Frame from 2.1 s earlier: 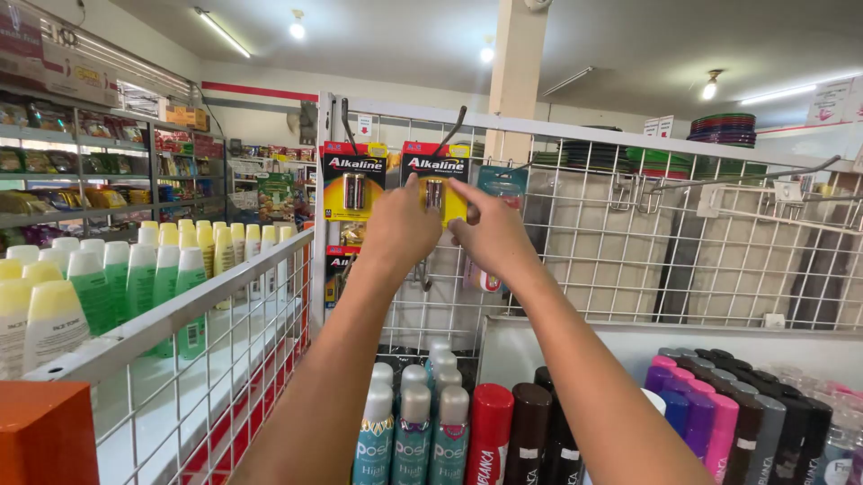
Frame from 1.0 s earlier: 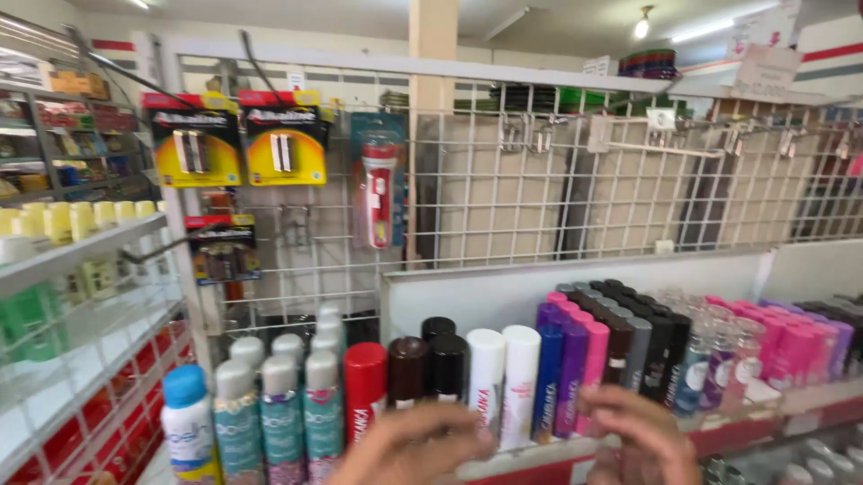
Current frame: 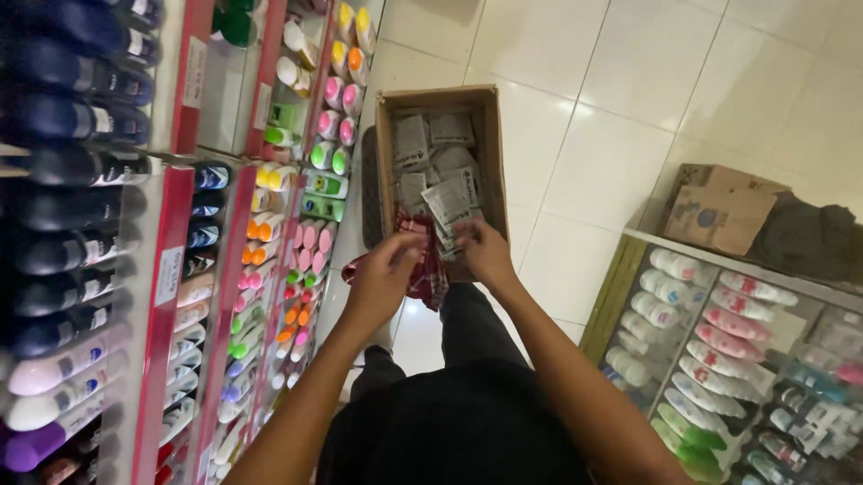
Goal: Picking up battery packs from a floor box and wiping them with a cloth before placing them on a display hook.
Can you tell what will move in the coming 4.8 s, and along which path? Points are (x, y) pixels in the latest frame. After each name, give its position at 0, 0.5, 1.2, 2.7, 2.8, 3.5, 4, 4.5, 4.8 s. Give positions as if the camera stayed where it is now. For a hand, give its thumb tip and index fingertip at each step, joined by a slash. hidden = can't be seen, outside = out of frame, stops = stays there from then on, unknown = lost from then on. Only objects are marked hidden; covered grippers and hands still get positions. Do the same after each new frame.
yellow and black Alkaline battery pack: (449, 209) (443, 203) (425, 302) hidden hidden outside outside outside outside
red plaid cloth: (413, 267) (413, 267) (413, 267) outside outside outside outside outside outside
left hand: (416, 255)/(423, 242) (436, 208)/(442, 188) (395, 289)/(444, 257) outside outside outside outside outside outside
right hand: (471, 244)/(459, 231) (452, 223)/(455, 207) (441, 190)/(431, 187) outside outside outside outside outside outside

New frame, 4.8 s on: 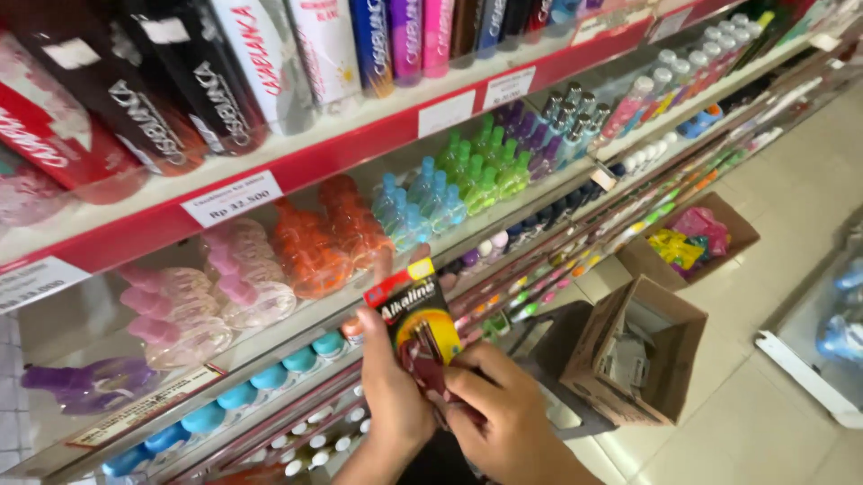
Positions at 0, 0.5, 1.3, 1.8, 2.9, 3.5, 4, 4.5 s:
yellow and black Alkaline battery pack: (417, 323) (506, 336) (668, 370) (794, 352) hidden (701, 349) (694, 348) (706, 365)
red plaid cloth: (431, 376) (527, 325) (712, 331) (785, 365) (840, 336) (853, 312) (817, 322) (837, 324)
left hand: (366, 311)/(392, 246) (486, 335)/(503, 297) (660, 346)/(682, 345) (820, 329)/(828, 306) (712, 333)/(724, 314) (698, 336)/(714, 322) (689, 331)/(712, 316) (699, 354)/(715, 341)
right hand: (452, 384)/(443, 362) (514, 357)/(524, 342) (720, 332)/(728, 293) (817, 335)/(768, 305) (804, 358)/(813, 299) (815, 326)/(861, 274) (783, 335)/(801, 297) (800, 355)/(818, 312)

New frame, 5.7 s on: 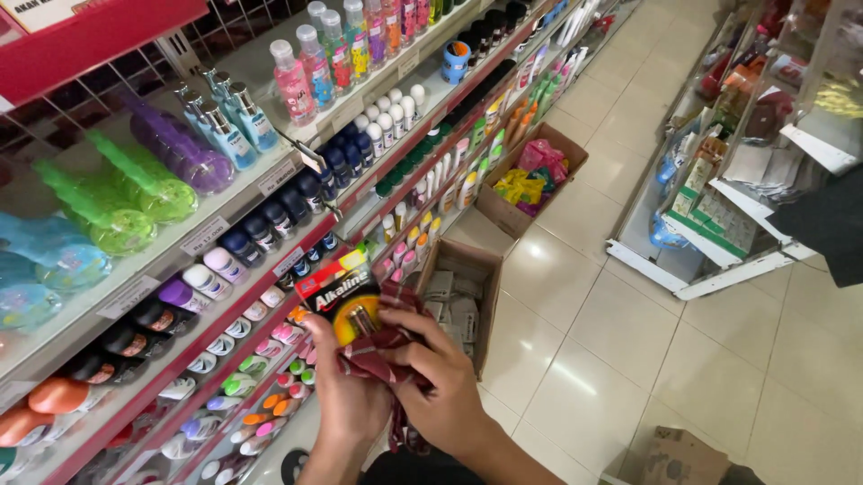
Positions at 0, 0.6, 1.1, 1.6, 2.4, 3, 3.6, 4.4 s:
yellow and black Alkaline battery pack: (347, 304) (337, 300) (315, 284) (294, 338) (156, 360) hidden hidden hidden
red plaid cloth: (384, 350) (379, 342) (393, 373) (406, 325) (423, 343) stops
left hand: (309, 318)/(375, 289) (300, 314)/(370, 293) (296, 287)/(337, 271) (272, 344)/(299, 327) (136, 392)/(92, 375) unknown
right hand: (397, 365)/(395, 351) (384, 362)/(386, 347) (407, 340)/(400, 330) (418, 386)/(402, 368) (228, 360)/(220, 349) unknown

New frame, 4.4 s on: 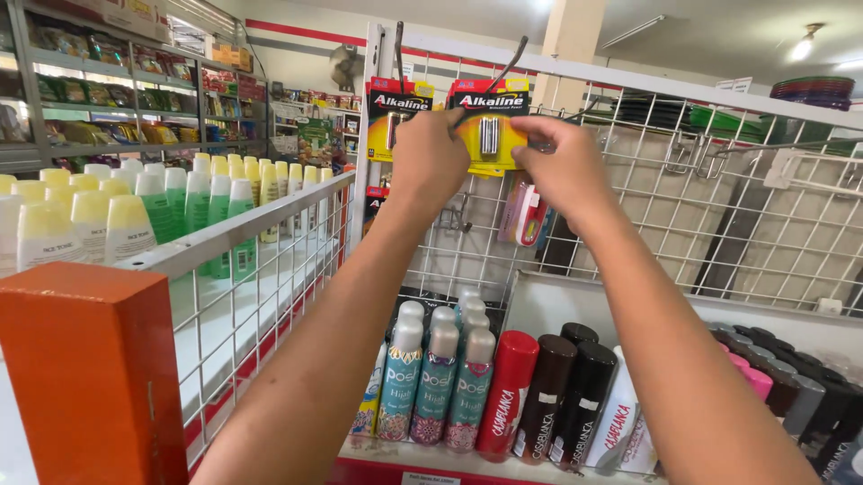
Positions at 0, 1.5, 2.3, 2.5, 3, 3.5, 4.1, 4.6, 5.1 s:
right hand: (516, 150)/(513, 120) outside outside outside outside outside outside outside outside

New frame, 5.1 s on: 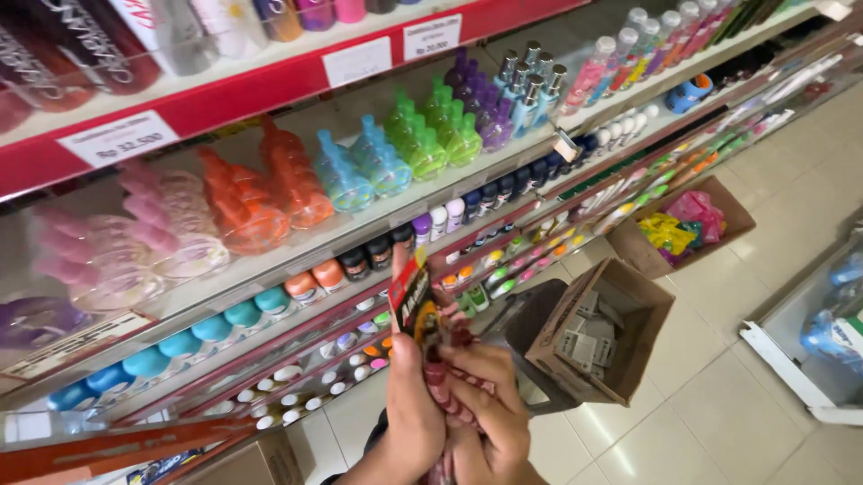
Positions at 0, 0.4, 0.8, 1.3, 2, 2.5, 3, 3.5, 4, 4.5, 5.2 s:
yellow and black Alkaline battery pack: (415, 304) (382, 320) (388, 330) (392, 349) (427, 346) (451, 289) (472, 237) (584, 271) (598, 223) (587, 254) (598, 270)
red plaid cloth: (446, 377) (408, 406) (406, 404) (407, 403) (437, 358) (425, 306) (468, 277) (701, 275) (645, 313) (634, 310) (626, 318)
left hand: (403, 334)/(410, 265) (357, 352)/(419, 318) (352, 346)/(393, 280) (362, 355)/(397, 289) (382, 371)/(430, 309) (402, 368)/(429, 299) (425, 297)/(483, 250) (549, 273)/(592, 239) (579, 221)/(588, 177) (565, 239)/(595, 206) (598, 247)/(568, 222)
right hand: (453, 392)/(448, 361) (416, 409)/(399, 388) (426, 404)/(398, 387) (415, 356)/(400, 336) (423, 341)/(424, 321) (426, 359)/(411, 291) (506, 341)/(485, 286) (785, 217)/(713, 206) (665, 272)/(643, 256) (652, 292)/(636, 266) (633, 263)/(611, 243)

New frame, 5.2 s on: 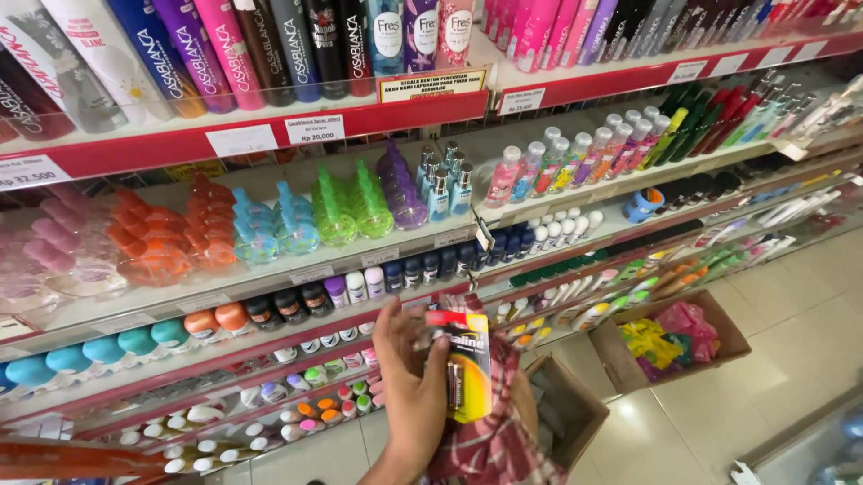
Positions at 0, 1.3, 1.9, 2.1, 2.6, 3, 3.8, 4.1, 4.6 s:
yellow and black Alkaline battery pack: (461, 365) (465, 358) (466, 345) (432, 309) (450, 312) (481, 337) (487, 378) (480, 371) (470, 361)
red plaid cloth: (496, 424) (488, 331) (476, 393) (454, 373) (465, 418) (495, 397) (508, 393) (461, 407) (485, 397)
left hand: (435, 340)/(420, 310) (469, 383)/(481, 352) (460, 339)/(462, 297) (415, 338)/(463, 340) (415, 302)/(473, 282) (482, 360)/(502, 364) (467, 375)/(498, 345) (459, 380)/(476, 349) (441, 355)/(478, 333)
right hand: (508, 364)/(496, 340) (505, 305)/(506, 283) (478, 365)/(482, 333) (453, 385)/(449, 360) (483, 407)/(475, 385) (514, 374)/(513, 338) (505, 381)/(507, 331) (471, 409)/(471, 341) (472, 373)/(501, 312)

